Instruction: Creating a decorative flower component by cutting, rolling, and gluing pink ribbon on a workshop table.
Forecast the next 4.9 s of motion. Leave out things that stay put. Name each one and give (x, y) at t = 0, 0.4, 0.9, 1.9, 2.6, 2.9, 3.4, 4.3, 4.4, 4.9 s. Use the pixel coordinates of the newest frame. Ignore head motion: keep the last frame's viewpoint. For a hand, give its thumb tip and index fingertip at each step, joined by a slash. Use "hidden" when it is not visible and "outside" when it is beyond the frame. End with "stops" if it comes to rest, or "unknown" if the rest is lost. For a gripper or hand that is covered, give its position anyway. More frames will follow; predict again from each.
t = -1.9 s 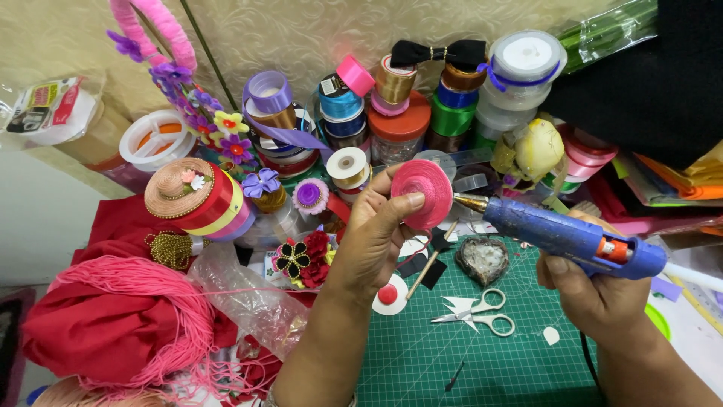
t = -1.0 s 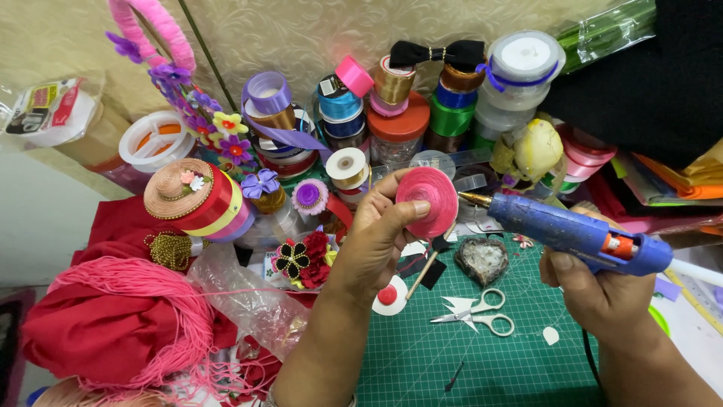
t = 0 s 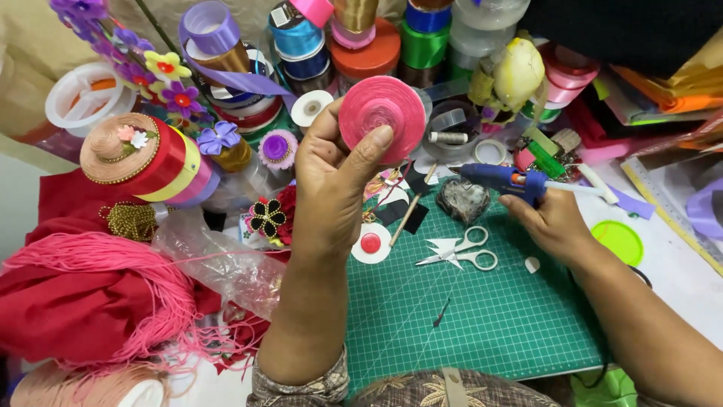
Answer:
pink coiled-cord mini hat: (382, 120) (385, 134) (398, 164) (387, 174) (400, 181) (403, 183) (408, 187) (413, 191) stops
blue hot glue gun: (506, 181) (490, 203) (501, 231) hidden hidden hidden hidden hidden hidden hidden
strand of pink cord: (387, 184) (387, 184) (387, 184) (421, 171) (430, 171) (430, 173) (433, 176) (438, 178) stops
left hand: (387, 131)/(377, 99) (392, 146)/(381, 111) (411, 180)/(384, 123) (401, 191)/(362, 125) (414, 196)/(383, 132) (417, 199)/(386, 134) (420, 206)/(392, 137) (410, 202)/(393, 145) (411, 204)/(398, 147) (412, 208)/(401, 147)
right hand: (507, 200)/(512, 213) (490, 227)/(497, 189) (489, 261)/(515, 209) (447, 202)/(450, 196) (450, 195)/(455, 191) (449, 195)/(457, 192) (447, 198)/(457, 196) (463, 200)/(464, 196) (462, 199)/(465, 196) (459, 205)/(470, 202)

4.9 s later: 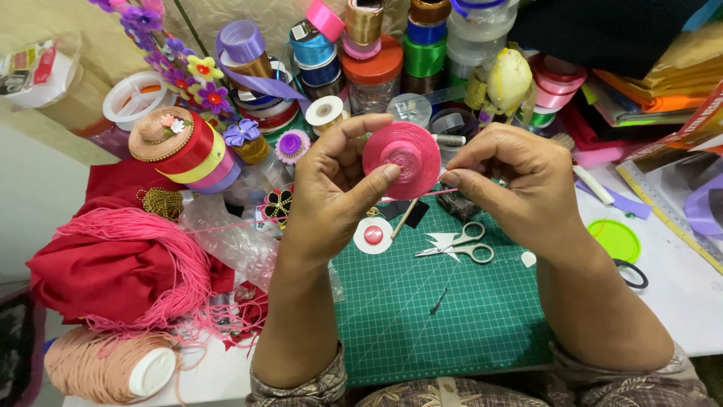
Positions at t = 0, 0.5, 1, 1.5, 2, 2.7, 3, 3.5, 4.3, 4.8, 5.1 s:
left hand: (398, 169)/(391, 121) (400, 174)/(395, 126) (398, 177)/(399, 131) (402, 176)/(404, 129) (403, 161)/(395, 131) (401, 170)/(395, 116) (400, 169)/(393, 118) (402, 171)/(397, 120) (410, 173)/(387, 109) (413, 169)/(393, 123) (407, 174)/(395, 124)
right hand: (442, 173)/(452, 171) (438, 182)/(450, 175) (443, 180)/(452, 177) (440, 181)/(452, 178) (444, 179)/(461, 175) (426, 188)/(448, 179) (431, 181)/(449, 180) (431, 181)/(450, 178) (430, 186)/(450, 179) (426, 192)/(458, 179) (418, 198)/(455, 178)

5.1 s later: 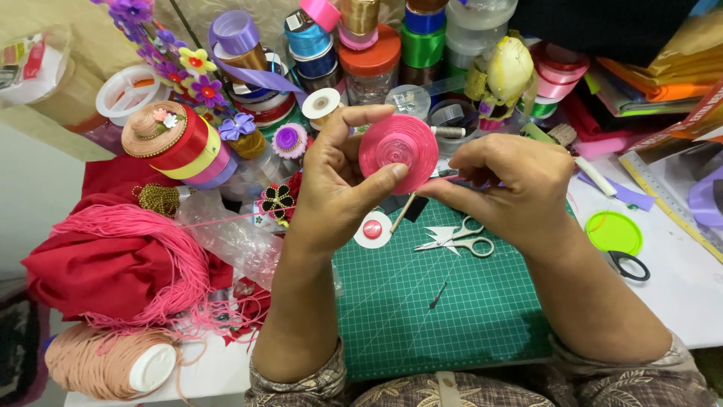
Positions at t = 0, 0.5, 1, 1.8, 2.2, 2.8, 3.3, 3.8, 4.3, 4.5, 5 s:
pink coiled-cord mini hat: (399, 153) (399, 154) (399, 155) (383, 128) (375, 121) (352, 121) (363, 123) (386, 131) (395, 136) stops
blue hot glue gun: hidden hidden hidden hidden (478, 188) (478, 188) (477, 197) (514, 212) (500, 225) (498, 226) (491, 227)
strand of pink cord: (438, 179) (437, 177) (434, 176) (422, 173) (391, 211) stops
left hand: (404, 167)/(391, 116) (404, 167)/(393, 117) (404, 167)/(392, 116) (387, 142)/(364, 93) (377, 136)/(348, 86) (355, 139)/(324, 89) (366, 141)/(337, 88) (379, 140)/(363, 99) (389, 147)/(376, 101) stops
right hand: (416, 191)/(454, 170) (429, 184)/(460, 171) (434, 177)/(458, 167) (429, 170)/(442, 167) (426, 180)/(436, 164) (522, 243)/(545, 248) (485, 221)/(497, 202) (522, 228)/(526, 203) (514, 237)/(522, 216) (512, 233)/(512, 216) (512, 236)/(514, 230)

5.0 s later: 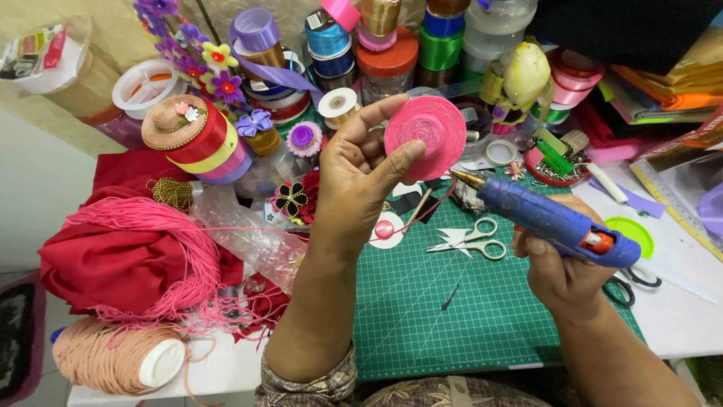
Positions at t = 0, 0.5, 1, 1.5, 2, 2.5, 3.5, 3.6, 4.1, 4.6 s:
pink coiled-cord mini hat: (426, 138) (426, 138) (428, 139) (429, 141) (432, 144) (434, 147) (436, 151) (436, 152) (435, 156) (437, 159)
blue hot glue gun: (550, 220) (549, 220) (558, 216) (565, 214) (571, 211) (575, 211) (579, 210) stops
left hand: (420, 146)/(404, 101) (421, 148)/(405, 103) (421, 148)/(407, 102) (424, 150)/(411, 103) (425, 153)/(414, 103) (427, 154)/(421, 107) (426, 156)/(425, 106) (426, 156)/(427, 107) (426, 158)/(430, 108) (429, 161)/(433, 111)
right hand: (532, 237)/(533, 232) (531, 240)/(535, 231) (538, 230)/(538, 228) (545, 225)/(550, 226) (550, 229)/(563, 221) (555, 229)/(578, 216) (559, 227)/(558, 215) (560, 227)/(562, 215) (558, 226)/(566, 210) (562, 226)/(576, 197)

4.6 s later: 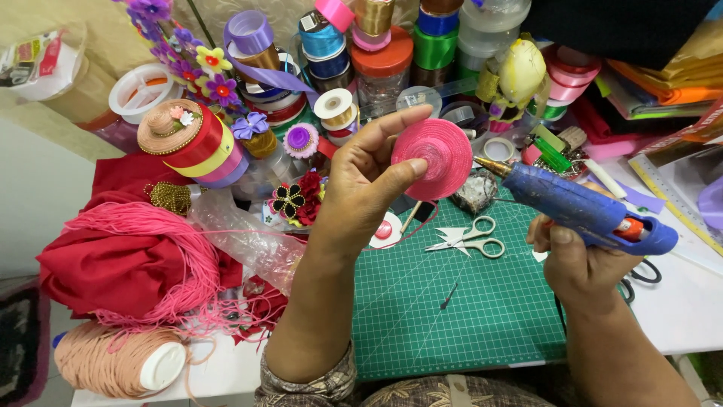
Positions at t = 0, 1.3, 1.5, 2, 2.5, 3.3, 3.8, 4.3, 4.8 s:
pink coiled-cord mini hat: (432, 159) (433, 157) (426, 147) (411, 137) (411, 135) (392, 131) (402, 139) (410, 144) (415, 150)
blue hot glue gun: (580, 206) (541, 153) (524, 174) (519, 188) (515, 197) hidden hidden hidden hidden
strand of pink cord: (419, 226) (419, 226) (419, 226) (419, 226) (419, 226) (440, 170) (449, 166) (456, 162) (462, 162)
left hand: (423, 162)/(427, 112) (427, 165)/(410, 96) (425, 162)/(416, 105) (410, 150)/(400, 104) (411, 146)/(398, 102) (393, 144)/(366, 102) (403, 150)/(382, 107) (411, 155)/(390, 110) (415, 162)/(398, 113)
right hand: (559, 224)/(573, 195) (537, 173)/(530, 182) (525, 191)/(523, 195) (527, 205)/(528, 188) (604, 210)/(623, 194) (453, 175)/(453, 166) (455, 159)/(462, 161) stops

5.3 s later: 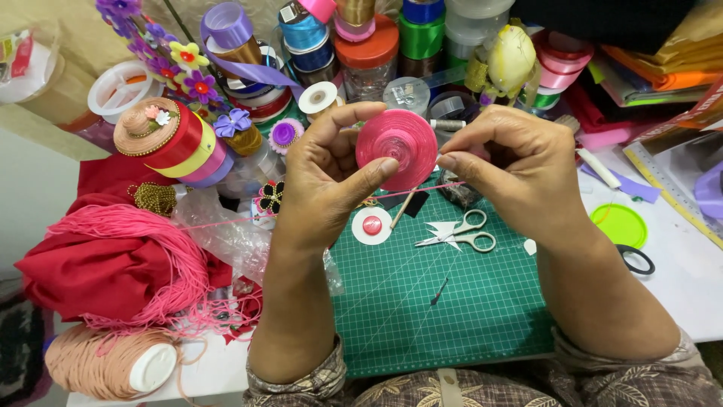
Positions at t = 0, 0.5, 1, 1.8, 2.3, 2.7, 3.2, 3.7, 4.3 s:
pink coiled-cord mini hat: (396, 149) (398, 156) (400, 160) (403, 167) (405, 167) (409, 160) (407, 148) (401, 141) (400, 142)
strand of pink cord: (438, 158) (442, 158) (444, 159) (445, 164) (447, 165) (450, 167) (446, 178) (439, 177) (436, 174)
left hand: (396, 163)/(382, 112) (395, 169)/(386, 117) (395, 171)/(390, 122) (398, 178)/(397, 127) (400, 180)/(400, 127) (397, 162)/(406, 107) (396, 144)/(395, 107) (402, 155)/(387, 93) (403, 156)/(384, 106)

